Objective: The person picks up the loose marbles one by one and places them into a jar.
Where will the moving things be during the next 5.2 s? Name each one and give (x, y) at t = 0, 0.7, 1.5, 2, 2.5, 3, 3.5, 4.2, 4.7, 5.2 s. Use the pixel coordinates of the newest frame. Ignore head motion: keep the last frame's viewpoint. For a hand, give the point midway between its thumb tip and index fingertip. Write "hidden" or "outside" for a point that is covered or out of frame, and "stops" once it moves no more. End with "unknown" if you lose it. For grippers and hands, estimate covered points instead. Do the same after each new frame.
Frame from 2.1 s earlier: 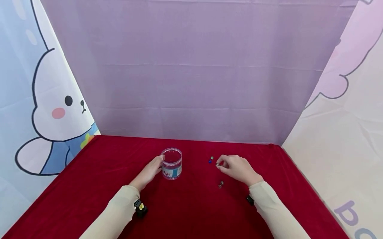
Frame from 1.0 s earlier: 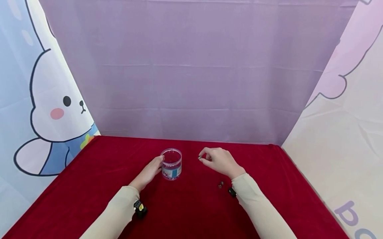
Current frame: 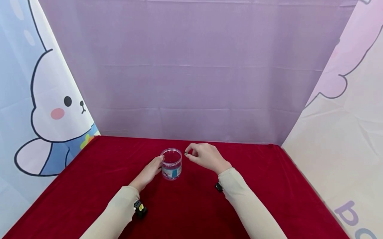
small dark green marble: (186, 153) (179, 154) (176, 156) hidden hidden hidden hidden hidden hidden hidden
right hand: (185, 156) (178, 156) (174, 159) (175, 159) (176, 159) (180, 160) (188, 160) (202, 162) (207, 163) (216, 165)

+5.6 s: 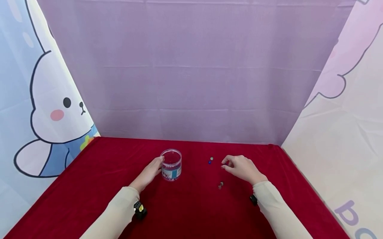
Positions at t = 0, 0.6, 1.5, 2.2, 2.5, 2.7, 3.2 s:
right hand: (222, 167) (230, 171) (235, 175) stops

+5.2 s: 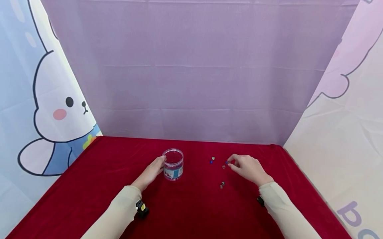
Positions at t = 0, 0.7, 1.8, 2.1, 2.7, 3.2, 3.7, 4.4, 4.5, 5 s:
small dark marble: (228, 163) (214, 158) (194, 153) (188, 153) (180, 153) (178, 154) hidden hidden hidden hidden
right hand: (228, 165) (215, 160) (192, 156) (187, 156) (178, 156) (176, 157) (176, 157) (183, 158) (185, 158) (195, 160)

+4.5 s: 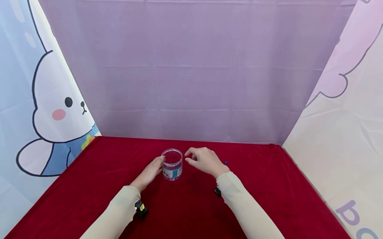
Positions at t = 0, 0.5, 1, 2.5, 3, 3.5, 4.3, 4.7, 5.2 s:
small gray-green marble: (222, 183) (222, 183) (222, 183) (222, 183) (222, 183) (222, 183) (223, 180) (219, 175) (212, 170)
right hand: (184, 159) (194, 161) (203, 164) (222, 180) (223, 184) (222, 185) (222, 182) (220, 177) (212, 172)

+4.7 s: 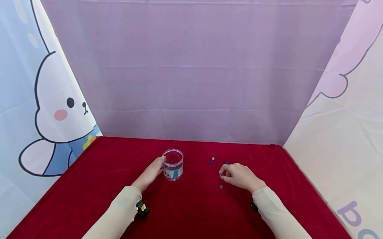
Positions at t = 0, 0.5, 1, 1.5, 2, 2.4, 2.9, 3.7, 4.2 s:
small gray-green marble: (220, 175) (213, 170) (203, 164) (194, 160) (187, 158) (184, 156) (179, 155) hidden hidden
right hand: (220, 178) (213, 173) (203, 167) (193, 163) (186, 160) (182, 158) (177, 158) (178, 158) (184, 160)

